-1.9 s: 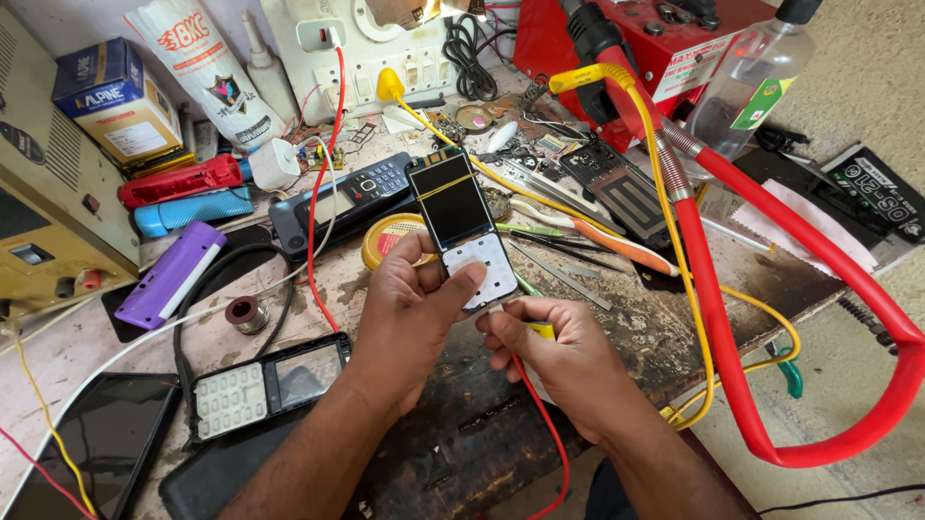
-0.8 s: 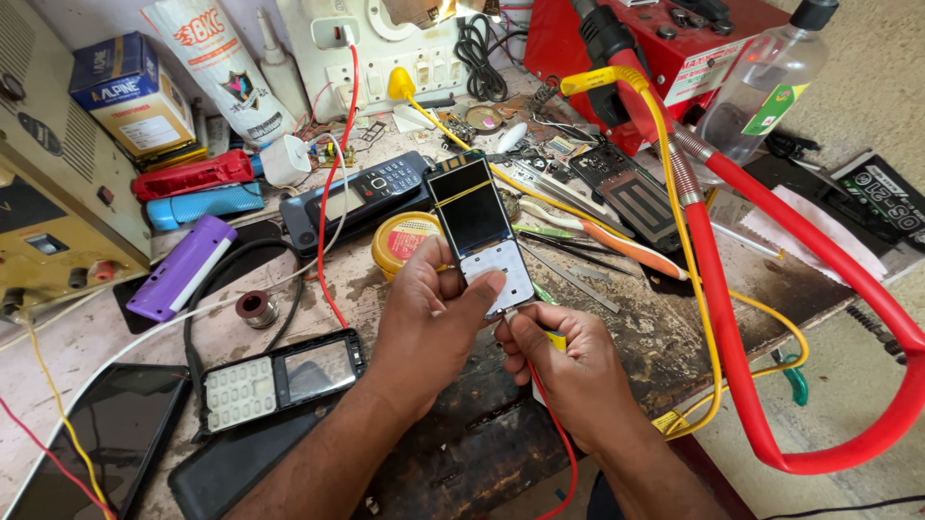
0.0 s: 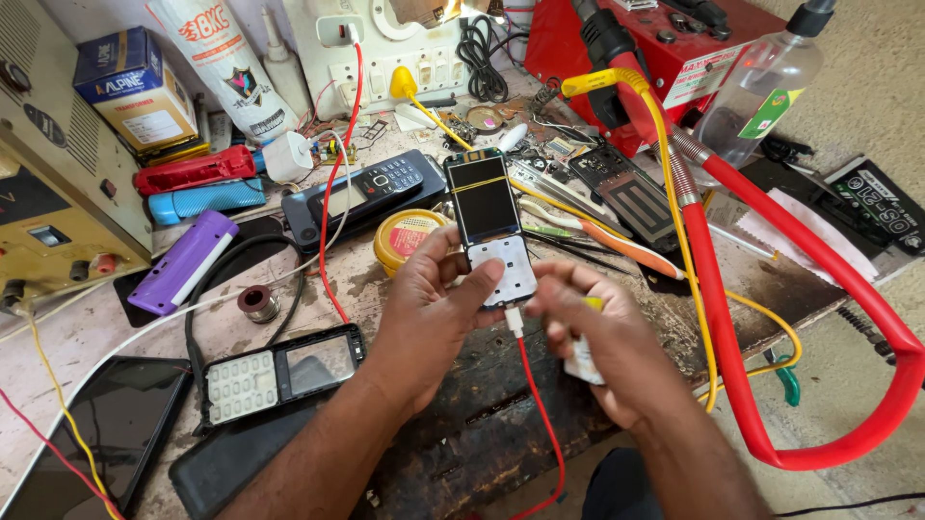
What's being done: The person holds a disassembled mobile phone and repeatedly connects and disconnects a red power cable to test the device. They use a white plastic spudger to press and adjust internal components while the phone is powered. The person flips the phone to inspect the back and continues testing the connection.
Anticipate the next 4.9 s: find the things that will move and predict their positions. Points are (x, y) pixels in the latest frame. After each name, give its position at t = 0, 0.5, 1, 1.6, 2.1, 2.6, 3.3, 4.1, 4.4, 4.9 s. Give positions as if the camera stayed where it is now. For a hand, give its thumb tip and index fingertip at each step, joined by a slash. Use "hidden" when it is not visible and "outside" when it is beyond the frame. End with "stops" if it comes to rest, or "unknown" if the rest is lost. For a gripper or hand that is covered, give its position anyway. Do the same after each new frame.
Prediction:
disassembled keypad phone: (488, 228) (484, 230) (486, 233) (498, 237) (525, 236) (529, 241) (524, 240) (522, 247) (533, 247) (507, 260)
red charging cable with white plug: (542, 410) (531, 415) (488, 420) (467, 423) (458, 421) (457, 419) (457, 419) (478, 441) (478, 431) (501, 430)
white and yellow phone battery: (585, 341) (573, 312) (586, 312) (591, 273) (546, 253) (526, 255) (522, 253) hidden hidden hidden
left hand: (495, 266)/(491, 236) (502, 261)/(491, 278) (514, 280)/(478, 285) (473, 244)/(493, 260) (470, 248)/(511, 259) (473, 246)/(510, 256) (479, 249)/(496, 265) (527, 307)/(502, 278) (553, 319)/(501, 242) (507, 293)/(508, 274)
right hand: (544, 289)/(536, 278) (519, 301)/(520, 286) (597, 299)/(584, 239) (604, 270)/(592, 232) (547, 260)/(576, 218) (520, 264)/(555, 210) (518, 266)/(546, 216) (529, 278)/(524, 260) (535, 267)/(531, 254) (521, 277)/(509, 261)

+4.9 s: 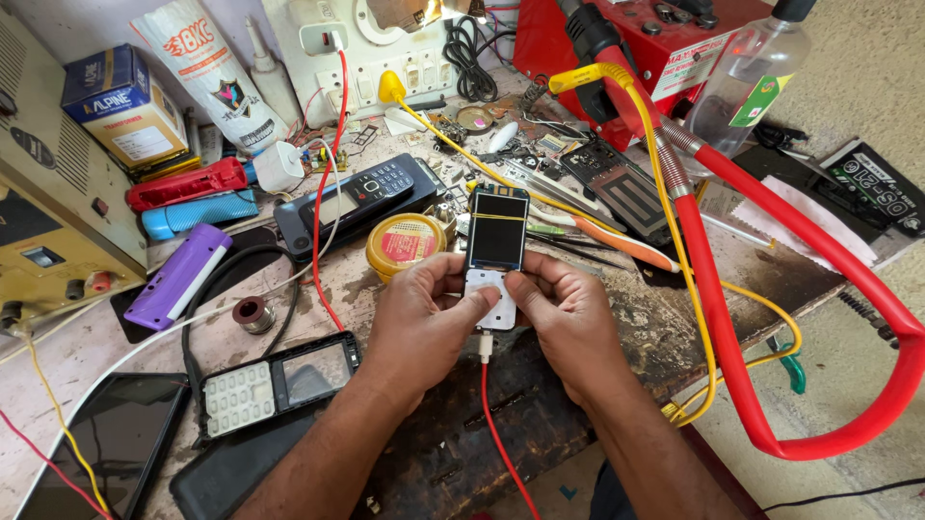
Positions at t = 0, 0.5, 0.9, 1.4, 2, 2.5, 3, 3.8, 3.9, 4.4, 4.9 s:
disassembled keypad phone: (494, 260) (487, 267) (493, 279) (490, 307) (486, 314) (485, 308) (489, 320) (485, 321) (487, 322) (485, 320) (479, 298)
red charging cable with white plug: (494, 432) (509, 437) (533, 454) (521, 475) (537, 478) (536, 467) (541, 467) (539, 467) (538, 468) (536, 470) (517, 451)
left hand: (495, 293)/(496, 274) (491, 302)/(492, 281) (500, 296)/(501, 278) (505, 335)/(489, 278) (502, 343)/(501, 315) (504, 340)/(502, 310) (511, 351)/(472, 306) (503, 356)/(428, 284) (504, 357)/(425, 281) (503, 362)/(504, 361) (478, 380)/(500, 356)
right hand: (510, 277)/(497, 260) (500, 289)/(484, 279) (509, 294)/(491, 274) (530, 383)/(516, 312) (524, 373)/(514, 317) (518, 373)/(516, 316) (527, 383)/(521, 334) (524, 381)/(517, 326) (523, 380)/(514, 327) (579, 287)/(588, 271) (544, 252)/(554, 253)

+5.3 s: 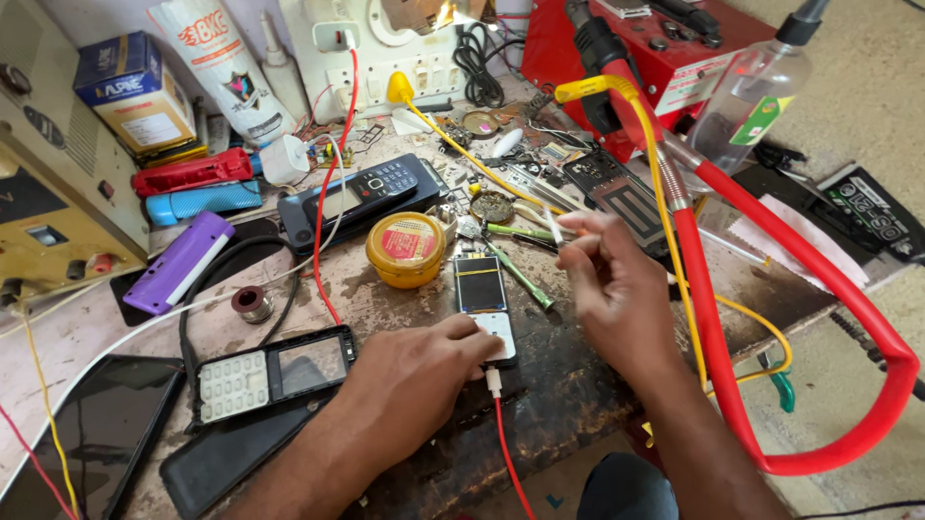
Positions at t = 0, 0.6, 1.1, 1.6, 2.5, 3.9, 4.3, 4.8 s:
thin silver-white tweezer-like tool: (555, 231) (571, 262) (552, 254) (554, 252) (550, 253) (541, 255) stops
left hand: (472, 371)/(494, 352) (468, 360)/(498, 335) stops
right hand: (569, 255)/(566, 231) (545, 278)/(533, 266) (527, 274)/(529, 267) (527, 271)/(529, 267) (523, 277)/(529, 271) (518, 276)/(523, 268) stops

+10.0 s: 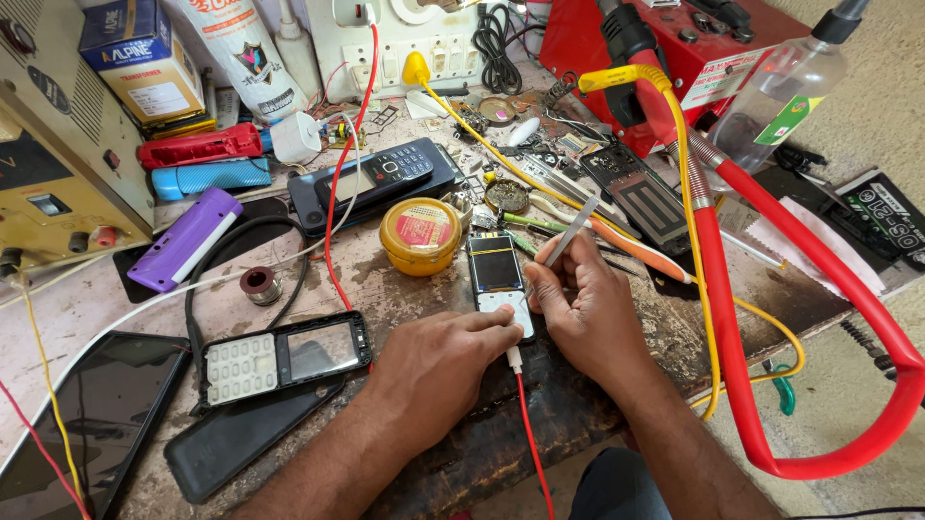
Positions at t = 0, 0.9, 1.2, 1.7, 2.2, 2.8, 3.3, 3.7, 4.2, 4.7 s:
disassembled keypad phone: (499, 287) (499, 287) (499, 287) (499, 287) (499, 287) (499, 287) (499, 287) (496, 290) (493, 279) (493, 264)
red charging cable with white plug: (533, 443) (533, 443) (533, 443) (533, 443) (533, 443) (533, 443) (533, 443) (529, 448) (498, 444) (522, 443)
thin silver-white tweezer-like tool: (562, 245) (561, 245) (561, 246) (561, 246) (560, 247) (563, 241) (526, 266) (532, 276) stops
left hand: (480, 358)/(518, 328) (481, 357)/(518, 325) (481, 357)/(518, 327) (480, 360)/(519, 331) (480, 361)/(518, 331) (497, 345)/(503, 330) (497, 340)/(494, 332) (495, 327)/(485, 322) (490, 315)/(483, 296) (499, 317)/(468, 231)

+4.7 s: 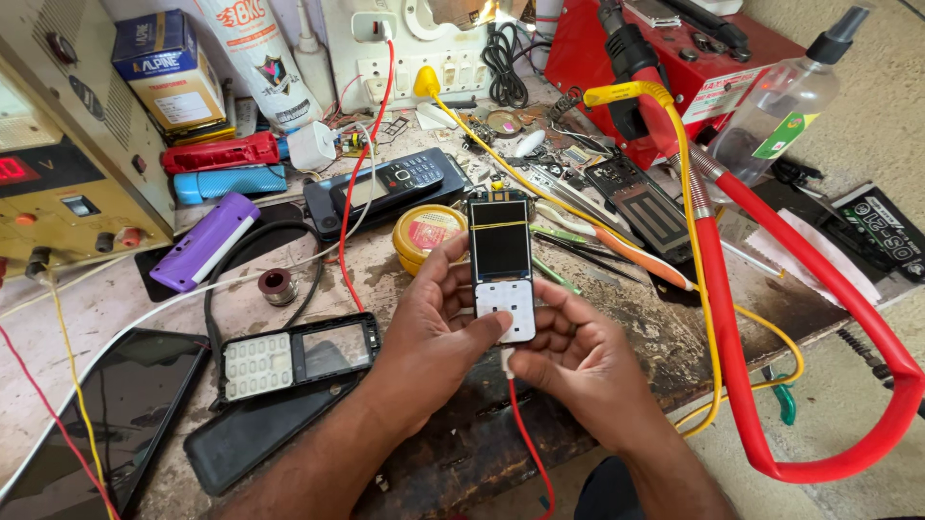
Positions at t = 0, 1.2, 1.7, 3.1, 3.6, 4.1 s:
disassembled keypad phone: (502, 269) (469, 258) (467, 263) (442, 260) stops
red charging cable with white plug: (529, 445) (559, 424) (562, 426) (543, 345) stops
left hand: (508, 319)/(478, 237) (495, 297)/(458, 234) (495, 300)/(460, 237) (488, 291)/(463, 256) (471, 273)/(462, 257) (476, 277)/(464, 261)
right hand: (519, 355)/(522, 287) (519, 354)/(508, 345) (519, 355)/(508, 351) (502, 327)/(510, 315) (506, 331)/(514, 302) (505, 334)/(513, 304)

